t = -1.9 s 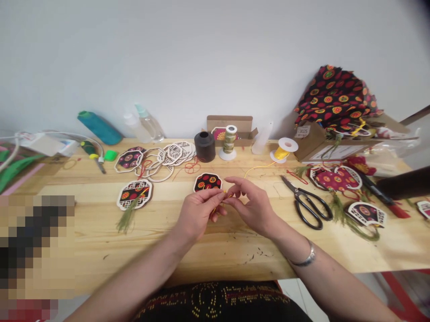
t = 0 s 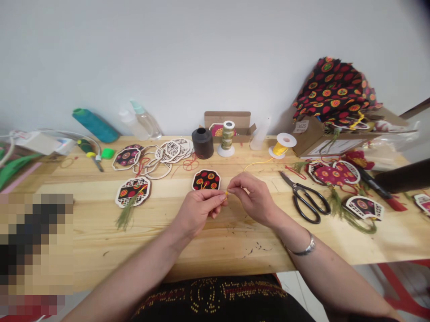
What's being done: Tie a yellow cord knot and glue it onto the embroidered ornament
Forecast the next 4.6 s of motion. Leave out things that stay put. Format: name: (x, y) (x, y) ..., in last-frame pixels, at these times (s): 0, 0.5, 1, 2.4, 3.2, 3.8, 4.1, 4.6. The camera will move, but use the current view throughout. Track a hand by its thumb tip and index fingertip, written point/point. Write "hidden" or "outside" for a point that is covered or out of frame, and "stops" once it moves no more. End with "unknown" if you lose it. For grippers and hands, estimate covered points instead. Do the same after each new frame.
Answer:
yellow cord: (226, 193) (222, 193) (224, 193) (225, 196) (178, 179) (182, 180) (185, 181) (202, 191)
black scissors: (302, 193) (298, 193) (306, 200) (308, 197) (321, 199) stops
black embroidered ornament with green tassel: (206, 181) (206, 181) (206, 181) (206, 181) (206, 181) (204, 185) (207, 185) (221, 192)
left hand: (229, 197)/(229, 196) (223, 194)/(224, 193) (223, 195)/(225, 194) (225, 198)/(227, 195) (182, 177)/(181, 174) (189, 170)/(187, 169) (191, 171)/(191, 171) (208, 184)/(208, 182)
right hand: (231, 187)/(229, 193) (309, 201)/(305, 198) (303, 209)/(305, 201) (304, 200)/(314, 209) (228, 201)/(227, 176) (211, 199)/(210, 163) (209, 197)/(209, 164) (226, 205)/(223, 170)

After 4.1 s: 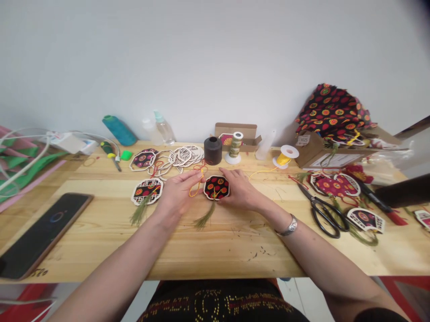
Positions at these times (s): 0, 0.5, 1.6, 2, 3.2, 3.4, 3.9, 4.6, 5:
yellow cord: (199, 182) (214, 192) (209, 199) (218, 196) (226, 189) (227, 186) stops
black embroidered ornament with green tassel: (216, 188) (229, 195) (233, 197) stops
translucent white glue bottle: (265, 145) (265, 145) (265, 145) (265, 145) (265, 143) (266, 142) (269, 147) (268, 162) (266, 166)
left hand: (205, 173)/(204, 173) (220, 185)/(219, 184) (217, 187)/(215, 187) (228, 186)/(227, 187) stops
right hand: (218, 199)/(219, 169) (233, 208)/(231, 175) (254, 214)/(247, 220) (236, 215)/(233, 217) (256, 148)/(272, 140) (259, 145)/(265, 145) (263, 155)/(261, 152) (266, 184)/(266, 153) (260, 194)/(270, 153)

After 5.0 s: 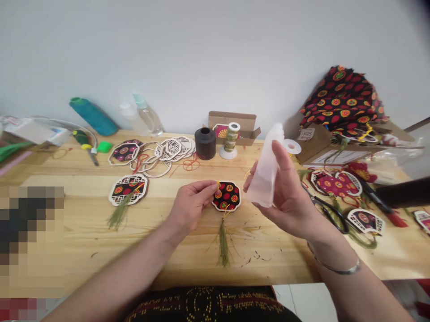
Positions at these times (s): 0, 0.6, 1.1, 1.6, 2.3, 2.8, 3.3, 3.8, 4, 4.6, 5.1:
translucent white glue bottle: (266, 168) (255, 183) (276, 188) (271, 181) (264, 182) (264, 184) (268, 186) (264, 188) stops
right hand: (256, 198)/(272, 150) (250, 220)/(256, 156) (259, 199)/(271, 163) (257, 183)/(250, 175) (250, 186)/(247, 178) (247, 189)/(246, 181) (248, 190)/(248, 181) (245, 194)/(245, 183) (247, 194)/(247, 182) (246, 195)/(246, 183) (244, 197)/(244, 184)

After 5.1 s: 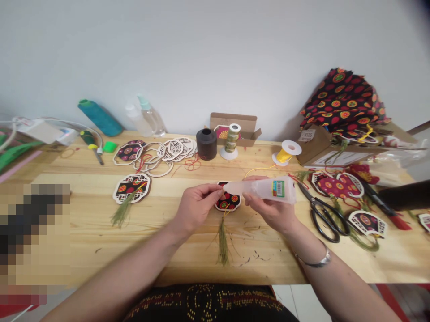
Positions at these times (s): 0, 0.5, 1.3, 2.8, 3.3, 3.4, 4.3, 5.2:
yellow cord: (223, 189) (223, 188) (228, 191) (227, 193) (233, 203) (233, 205) (233, 196) (231, 195)
translucent white glue bottle: (263, 189) (270, 182) (310, 162) (257, 147) stops
left hand: (226, 191)/(227, 190) (226, 190)/(226, 188) (228, 195)/(229, 194) (228, 195)/(230, 198) (233, 204)/(235, 206) (233, 205)/(235, 208) (233, 200)/(236, 195) (227, 201)/(234, 197)
right hand: (244, 196)/(244, 184) (254, 185)/(251, 183) (280, 166)/(321, 131) (238, 185)/(232, 183) (234, 201)/(231, 195) (233, 202)/(232, 197) (234, 190)/(235, 196) (232, 191)/(233, 198)

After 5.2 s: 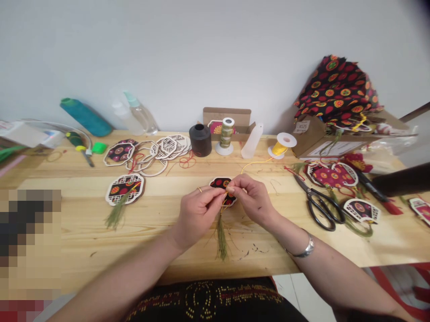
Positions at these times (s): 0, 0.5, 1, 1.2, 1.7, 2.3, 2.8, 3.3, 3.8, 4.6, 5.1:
yellow cord: (226, 191) (227, 191) (224, 194) (225, 194) (227, 194) (224, 190) (221, 186) (219, 185) (211, 180) stops
translucent white glue bottle: (252, 141) (252, 141) (252, 141) (252, 141) (252, 141) (252, 141) (251, 141) (250, 158) (246, 187) (245, 188) (250, 184)
left hand: (223, 197)/(230, 192) (224, 193)/(227, 193) (227, 195)/(227, 197) (227, 195)/(227, 196) (227, 195)/(228, 196) (223, 191)/(223, 192) (221, 188)/(220, 189) (221, 186)/(220, 187) (212, 178)/(211, 179) (214, 181)/(213, 180) (213, 184)/(215, 180)
right hand: (228, 187)/(229, 193) (233, 180)/(232, 188) (227, 192)/(225, 190) (228, 189)/(228, 193) (231, 186)/(232, 194) (241, 171)/(243, 175) (243, 149)/(253, 137) unknown

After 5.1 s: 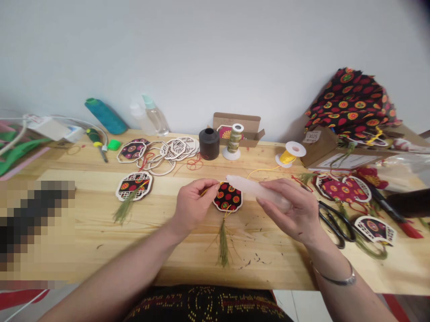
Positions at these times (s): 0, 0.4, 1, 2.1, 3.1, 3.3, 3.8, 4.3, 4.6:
yellow cord: (216, 185) (219, 186) (221, 185) (223, 185) (226, 190) (227, 191) (231, 196) stops
translucent white glue bottle: (257, 191) (256, 193) (254, 195) (287, 161) (260, 146) stops
left hand: (220, 187)/(221, 184) (220, 190)/(224, 185) (222, 186)/(222, 186) (224, 187)/(223, 187) (227, 192)/(226, 193) (228, 192)/(228, 194) (231, 197)/(232, 200) (232, 200)/(234, 200) (234, 200)/(235, 201)
right hand: (262, 202)/(259, 187) (262, 203)/(259, 190) (260, 207)/(258, 193) (286, 175)/(280, 164) (252, 158)/(264, 140) (252, 175)/(247, 174) (233, 197)/(230, 191) (234, 195)/(234, 198) (234, 193)/(234, 200)

